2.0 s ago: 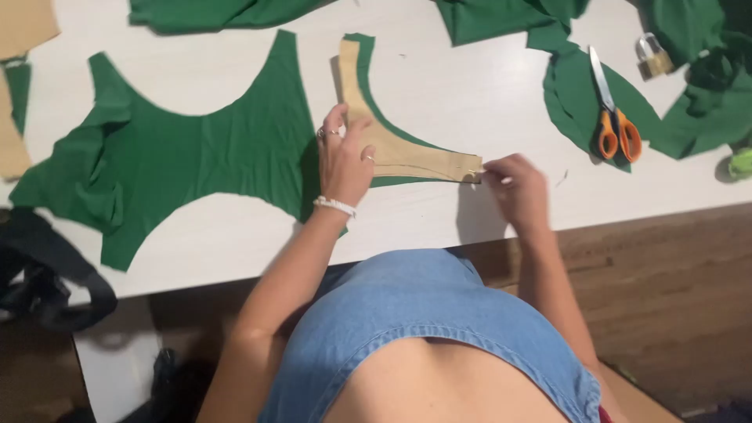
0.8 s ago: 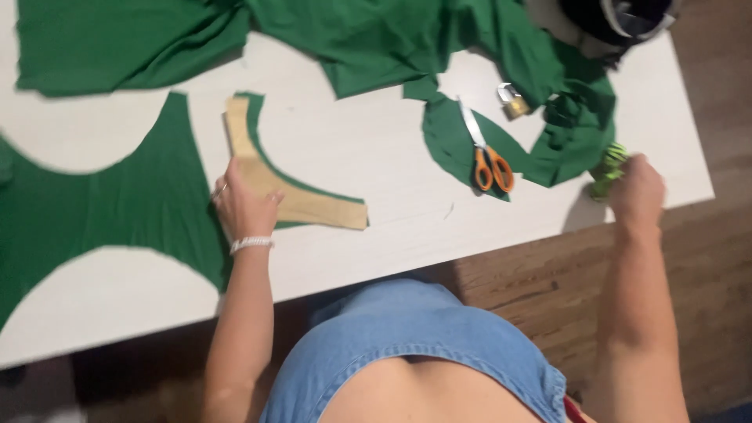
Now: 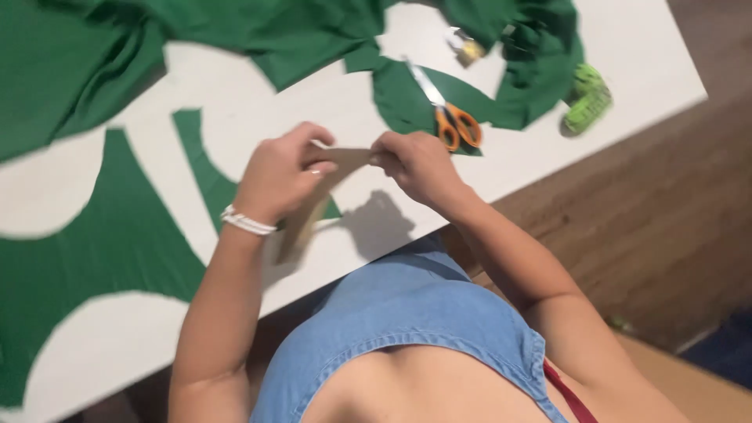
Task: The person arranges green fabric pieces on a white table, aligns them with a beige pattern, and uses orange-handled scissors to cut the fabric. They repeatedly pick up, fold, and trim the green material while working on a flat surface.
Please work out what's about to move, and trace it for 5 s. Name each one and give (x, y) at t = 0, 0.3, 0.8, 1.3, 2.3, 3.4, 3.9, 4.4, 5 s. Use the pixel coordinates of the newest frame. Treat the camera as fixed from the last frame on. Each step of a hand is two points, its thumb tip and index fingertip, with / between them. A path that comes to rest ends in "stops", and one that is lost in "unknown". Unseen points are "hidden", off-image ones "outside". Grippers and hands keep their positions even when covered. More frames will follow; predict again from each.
beige paper pattern: (329, 170) (363, 115) (347, 92) stops
narrow green fabric cutout: (216, 188) (216, 188) (267, 209) (240, 220) (269, 191) (315, 193) (315, 193) (315, 193) (323, 216)
wide green fabric cutout: outside outside outside outside outside (109, 231) (118, 187) (11, 215) (38, 265)
left hand: (330, 166)/(332, 140) (333, 121)/(332, 99) (245, 194)/(188, 187) (146, 258)/(130, 250) outside (45, 212)/(22, 180) (35, 184)/(20, 155) (35, 308)/(4, 282) (149, 293)/(158, 273)
right hand: (373, 157)/(374, 152) (408, 164)/(399, 150) (331, 231)/(322, 230) (279, 186)/(269, 179) (251, 237)/(241, 206) (200, 173)/(191, 155) (245, 120)/(239, 107) (10, 130)/(32, 124) (336, 220)/(327, 182)

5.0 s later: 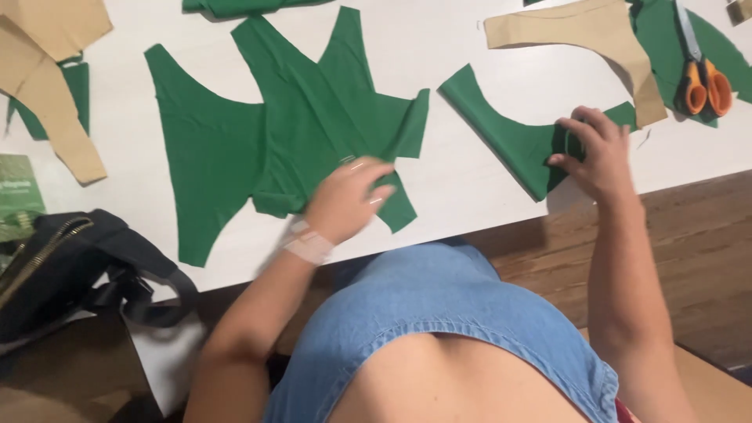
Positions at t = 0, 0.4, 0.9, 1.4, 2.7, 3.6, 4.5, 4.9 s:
narrow green fabric cutout: (531, 155) (552, 152) (552, 151) (611, 104) (581, 112) (576, 121) stops
wide green fabric cutout: (315, 132) (349, 124) (357, 121) (357, 121) (342, 132) (350, 133) stops
left hand: (388, 188)/(392, 170) (458, 110)/(459, 119) (465, 82)/(466, 78) (461, 140)/(472, 141) (442, 150)/(442, 135) (344, 185)/(349, 177) (370, 207)/(375, 203) (366, 211)/(372, 214)
right hand: (548, 162)/(561, 120) (645, 125)/(646, 118) (590, 148)/(601, 146) (682, 161)/(685, 166) (516, 168)/(516, 124) (692, 134)/(685, 112) (650, 146)/(625, 150) (643, 146)/(624, 152)

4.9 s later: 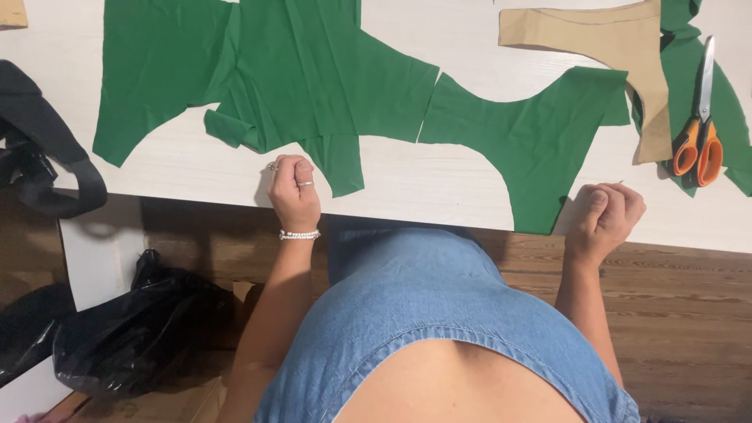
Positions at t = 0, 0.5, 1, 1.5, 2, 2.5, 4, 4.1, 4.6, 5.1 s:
narrow green fabric cutout: (538, 137) (538, 137) (538, 137) (535, 141) (539, 133) (533, 136) (441, 99) (417, 13) (364, 63) (382, 81)
wide green fabric cutout: (308, 73) (308, 73) (308, 73) (298, 67) (295, 66) (296, 69) (296, 75) (293, 71) (264, 90) (264, 90)
left hand: (299, 164)/(307, 170) (299, 162)/(313, 167) (348, 129)/(358, 114) (402, 127)/(412, 104) (401, 129)/(417, 98) (402, 123)/(432, 92) (223, 119)/(202, 100) (240, 135)/(217, 107) (228, 123)/(211, 94) (234, 119)/(246, 106)
right hand: (603, 192)/(586, 192) (603, 192)/(586, 193) (537, 165)/(535, 143) (431, 136)/(440, 120) (431, 134)/(446, 118) (433, 135)/(441, 125) (467, 64)/(482, 54) (438, 31)/outside (397, 106)/(395, 82) (430, 104)/(433, 97)

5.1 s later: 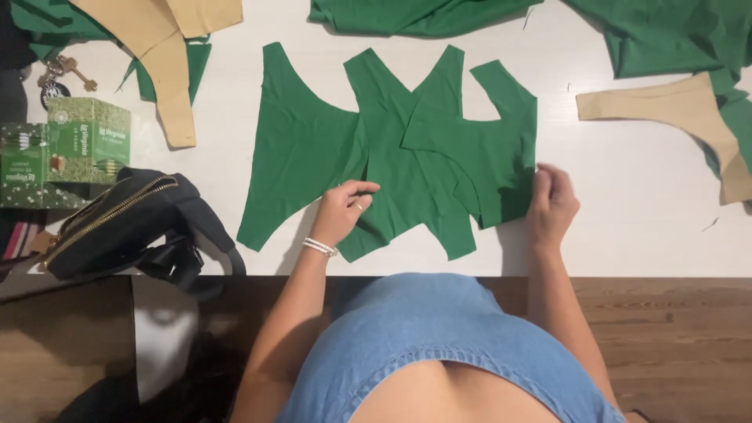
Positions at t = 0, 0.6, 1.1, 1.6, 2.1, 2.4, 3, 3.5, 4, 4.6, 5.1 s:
narrow green fabric cutout: (493, 150) (493, 150) (493, 150) (493, 150) (493, 150) (493, 150) (493, 150) (493, 150) (493, 150) (493, 150) (418, 186)
wide green fabric cutout: (397, 170) (397, 170) (397, 170) (397, 170) (397, 170) (397, 170) (397, 170) (397, 170) (397, 170) (397, 170) (388, 157)
left hand: (367, 199)/(377, 187) (367, 187)/(374, 187) (368, 188)/(371, 185) (365, 191)/(371, 188) (364, 191)/(370, 188) (365, 192)/(370, 187) (364, 187)/(372, 183) (365, 187)/(370, 180) (365, 186)/(372, 180) (368, 187)/(374, 182) (362, 184)/(362, 177)
right hand: (542, 170)/(542, 164) (608, 197)/(645, 181) (624, 198)/(660, 186) (624, 197)/(657, 184) (613, 192)/(654, 184) (613, 195)/(652, 185) (574, 207)/(597, 186) (568, 206)/(597, 186) (568, 205)/(596, 185) (570, 205)/(599, 186) (403, 216)/(408, 204)

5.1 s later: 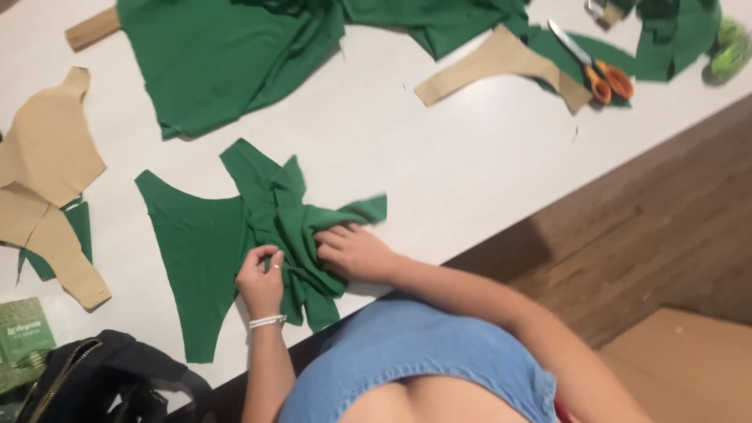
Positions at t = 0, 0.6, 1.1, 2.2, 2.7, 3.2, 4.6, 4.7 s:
beige paper pattern: (505, 55) (505, 55) (482, 95) (475, 105) stops
narrow green fabric cutout: (320, 233) (347, 234) stops
hourglass-shaped green fabric cutout: (223, 241) (207, 253) stops
orange-handled scissors: (595, 68) (595, 68) (595, 68) (625, 94) (650, 63) (632, 32) (686, 39) (675, 63)
leaf-shaped green fabric scrap: (569, 56) (569, 56) (560, 74) (542, 95) (582, 91) (570, 108) (552, 113) (548, 120)
left hand: (277, 254)/(273, 248) (281, 191)/(280, 180) (479, 87)/(472, 86) (544, 116)/(553, 115) (570, 132)/(587, 124) (571, 125)/(579, 123) (567, 138)/(533, 121) (563, 155)/(553, 145)
right hand: (320, 265)/(319, 252) (516, 178)/(511, 170) (602, 61)/(605, 55) (644, 117)/(646, 86) (687, 73)/(655, 69) (671, 17)/(626, 26) (729, 45)/(696, 27) (715, 68)/(683, 54)

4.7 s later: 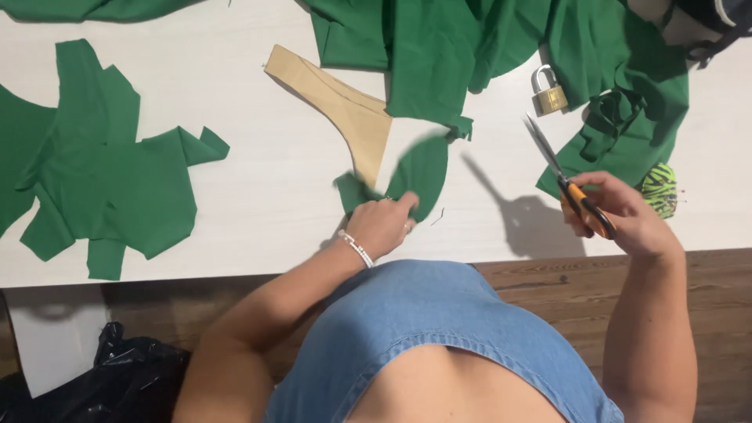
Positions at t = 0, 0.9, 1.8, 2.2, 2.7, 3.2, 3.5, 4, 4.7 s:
orange-handled scissors: (568, 186) (579, 192) (483, 225) stops
leaf-shaped green fabric scrap: (416, 179) (383, 230) (324, 152) (79, 159) outside outside (38, 152) outside hidden
left hand: (410, 223)/(410, 207) (359, 231)/(360, 227) (283, 136)/(288, 149) (66, 152)/(40, 142) outside (11, 144)/(9, 125) (29, 151)/(45, 146) outside (23, 30)/(23, 3)
right hand: (585, 217)/(571, 183) (587, 219)/(579, 176) (371, 142)/(385, 151) (167, 139)/(181, 128) outside outside (38, 138)/(1, 103) (123, 148)/(116, 128) (250, 220)/(252, 210)

